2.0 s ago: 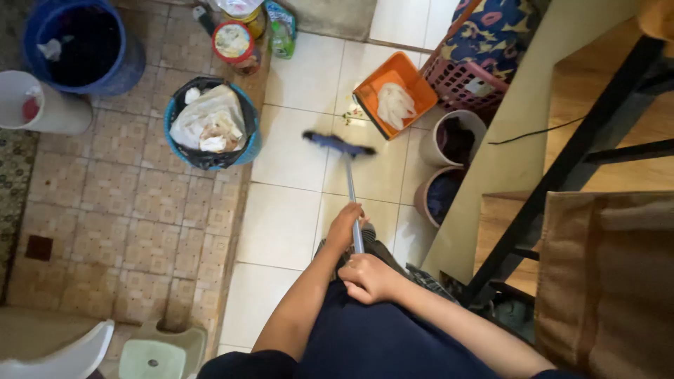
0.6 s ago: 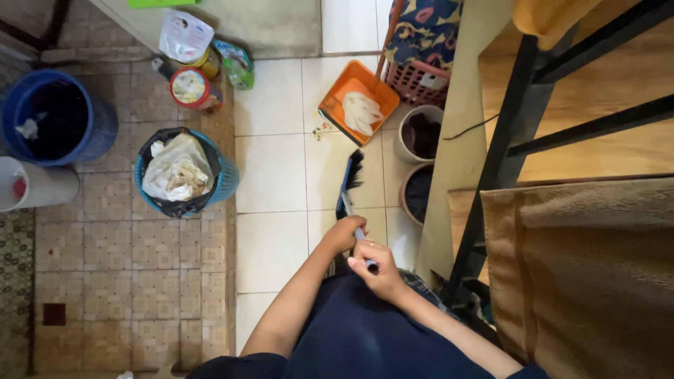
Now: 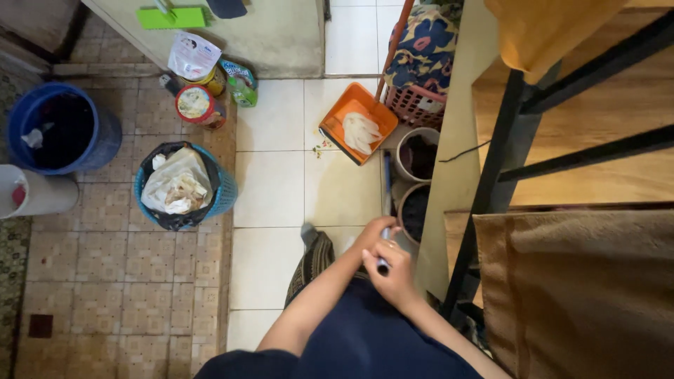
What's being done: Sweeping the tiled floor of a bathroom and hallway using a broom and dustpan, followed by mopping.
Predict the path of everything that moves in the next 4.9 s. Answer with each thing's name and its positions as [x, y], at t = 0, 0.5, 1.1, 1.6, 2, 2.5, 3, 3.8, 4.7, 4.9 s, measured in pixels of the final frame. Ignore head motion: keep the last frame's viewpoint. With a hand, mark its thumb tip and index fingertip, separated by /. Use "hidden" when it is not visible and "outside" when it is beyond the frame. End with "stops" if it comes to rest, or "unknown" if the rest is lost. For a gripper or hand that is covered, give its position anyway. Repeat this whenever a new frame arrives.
blue broom with black bristles and grey handle: [389, 198] [342, 200] [282, 169] [206, 140] [243, 132] [309, 105] [263, 115] [308, 95] [284, 113] [319, 98]
left hand: [398, 234]/[395, 229] [378, 234]/[374, 230] [325, 203]/[326, 196] [279, 176]/[276, 172] [300, 181]/[299, 179] [342, 165]/[335, 166] [330, 169]/[329, 164] [340, 151]/[331, 154] [330, 161]/[326, 161] [342, 159]/[344, 154]
right hand: [368, 249]/[378, 260] [364, 241]/[376, 247] [310, 198]/[319, 207] [288, 168]/[288, 180] [285, 179]/[289, 183] [311, 186]/[317, 185] [327, 169]/[339, 176] [319, 186]/[323, 181] [318, 178]/[324, 174] [328, 179]/[332, 173]

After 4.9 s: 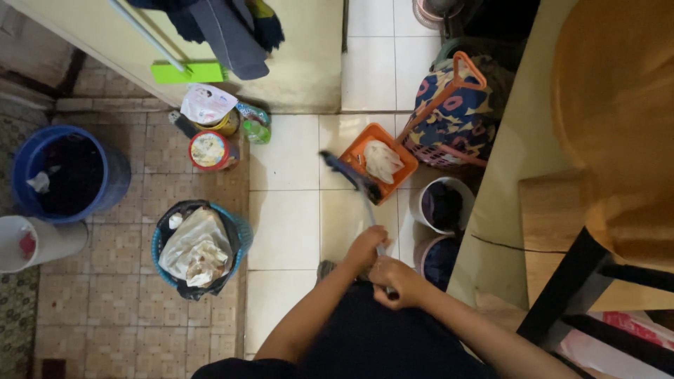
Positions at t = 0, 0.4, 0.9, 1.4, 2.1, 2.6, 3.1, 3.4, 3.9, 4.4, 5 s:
blue broom with black bristles and grey handle: [359, 185] [373, 167] [397, 165] [424, 197] [407, 188] [360, 131] [351, 139] [343, 149] [311, 227] [327, 210] [325, 209]
orange long-handled dustpan: [377, 161] [377, 161] [370, 157] [371, 156] [311, 196] [299, 230] [304, 229] stops
left hand: [382, 243]/[384, 238] [386, 207]/[391, 199] [435, 87]/[427, 62] [378, 70]/[380, 58] [273, 173]/[272, 180] [241, 234]/[236, 235] [264, 250]/[266, 254] [270, 257]/[275, 259] [275, 255]/[280, 257] stops
right hand: [378, 290]/[383, 286] [391, 280]/[402, 280] [467, 210]/[460, 224] [498, 205]/[503, 228] [502, 159]/[502, 180] [403, 161]/[404, 160] [392, 171]/[400, 170] [383, 174]/[385, 173] [366, 234]/[364, 228] [398, 237]/[406, 238] [415, 245]/[418, 246]

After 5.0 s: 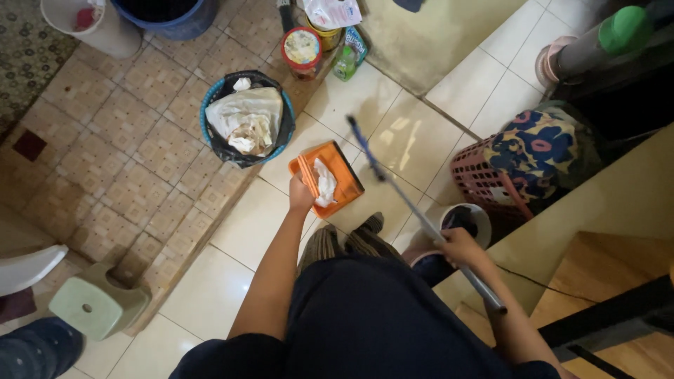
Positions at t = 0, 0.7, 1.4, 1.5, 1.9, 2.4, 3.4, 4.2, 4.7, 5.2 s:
blue broom with black bristles and grey handle: [375, 164] [344, 171] [432, 170] [422, 183] [330, 185] [387, 164] [364, 161] [385, 132] [365, 146] [347, 120]
orange long-handled dustpan: [326, 179] [325, 179] [321, 189] [322, 188] [316, 191] [318, 191] [316, 187] [318, 183] [308, 186] [307, 184]
left hand: [316, 169]/[318, 179] [317, 170]/[319, 177] [296, 180]/[297, 186] [294, 184]/[296, 187] [302, 187]/[303, 189] [300, 186]/[301, 188] [296, 184]/[296, 190] [297, 188]/[297, 196] [293, 186]/[295, 188] [286, 191]/[288, 194]
right hand: [434, 243]/[434, 246] [392, 248]/[391, 249] [449, 246]/[448, 249] [440, 250]/[441, 255] [386, 259]/[385, 261] [450, 248]/[444, 246] [436, 248]/[431, 243] [409, 207]/[411, 202] [424, 227]/[424, 221] [385, 190]/[384, 182]

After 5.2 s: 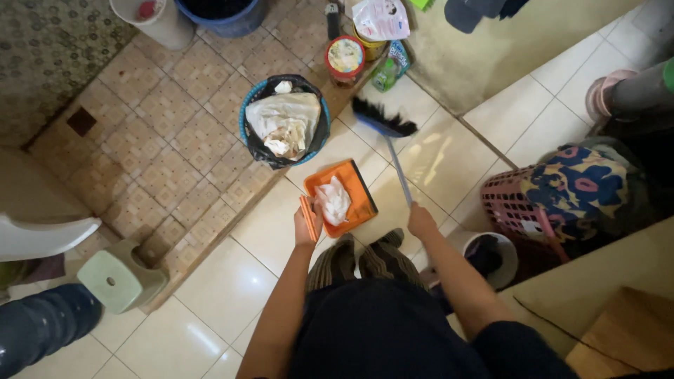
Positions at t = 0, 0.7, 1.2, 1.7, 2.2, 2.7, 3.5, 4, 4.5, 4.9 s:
blue broom with black bristles and grey handle: [386, 137] [387, 145] [365, 183] [381, 140] [341, 198] [315, 225] [356, 187] [315, 217] [447, 175] [433, 189]
orange long-handled dustpan: [340, 198] [307, 214] [283, 223] [284, 225] [283, 227] [281, 232] [283, 228] [283, 228] [287, 228] [294, 228]
left hand: [318, 201]/[319, 205] [290, 208]/[294, 213] [256, 218]/[263, 225] [258, 222]/[263, 226] [270, 221]/[275, 225] stops
right hand: [413, 213]/[413, 205] [450, 240]/[454, 241] [449, 263]/[445, 248] [450, 232]/[449, 221] [409, 271]/[411, 266] [403, 287]/[396, 278] [400, 263]/[399, 254] [398, 281]/[393, 271] [480, 256]/[481, 250] [431, 266]/[441, 267]

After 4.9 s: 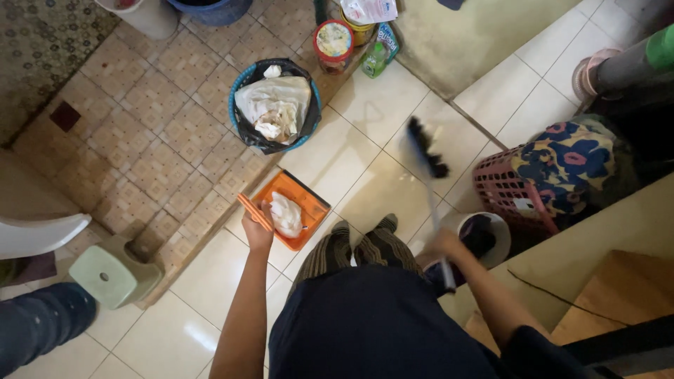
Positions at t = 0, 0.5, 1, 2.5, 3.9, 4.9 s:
blue broom with black bristles and grey handle: [424, 168] [311, 215] [378, 164] [429, 141] [416, 106] [380, 121]
orange long-handled dustpan: [290, 210] [289, 210] [292, 202] [300, 187] [282, 199] [279, 199]
left hand: [265, 200]/[268, 205] [275, 195]/[276, 198] [268, 189]/[270, 195] [316, 146]/[316, 146] [287, 187]/[282, 183] [281, 188]/[280, 187]
right hand: [426, 244]/[436, 245] [380, 273]/[377, 269] [448, 250]/[442, 244] [462, 233]/[461, 230] [441, 199]/[445, 206] [433, 207]/[436, 208]

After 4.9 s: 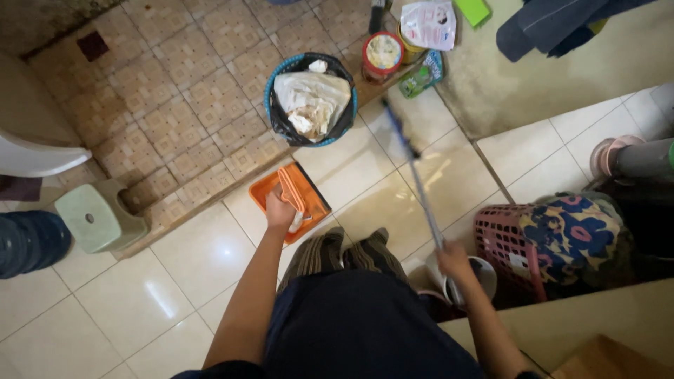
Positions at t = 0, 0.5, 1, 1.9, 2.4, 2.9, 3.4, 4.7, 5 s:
blue broom with black bristles and grey handle: [408, 149] [383, 151] [359, 185] [331, 199] [326, 193] [323, 191] [325, 193] [296, 174] [298, 210]
orange long-handled dustpan: [290, 202] [287, 202] [288, 204] [287, 205] [283, 208] [276, 217] [274, 215] [256, 232] [253, 237]
left hand: [295, 191]/[294, 190] [280, 196]/[284, 200] [284, 192]/[283, 198] [274, 198]/[277, 206] [254, 204]/[258, 211] [234, 217]/[239, 221] [237, 215]/[242, 221] [210, 264]/[176, 268] [201, 271]/[161, 283]
right hand: [435, 249]/[438, 251] [418, 253]/[423, 244] [434, 295]/[434, 288] [412, 288]/[413, 283] [427, 295]/[424, 287] [402, 274]/[402, 270] [427, 291]/[427, 281] [396, 256]/[393, 247] [401, 264]/[395, 259]

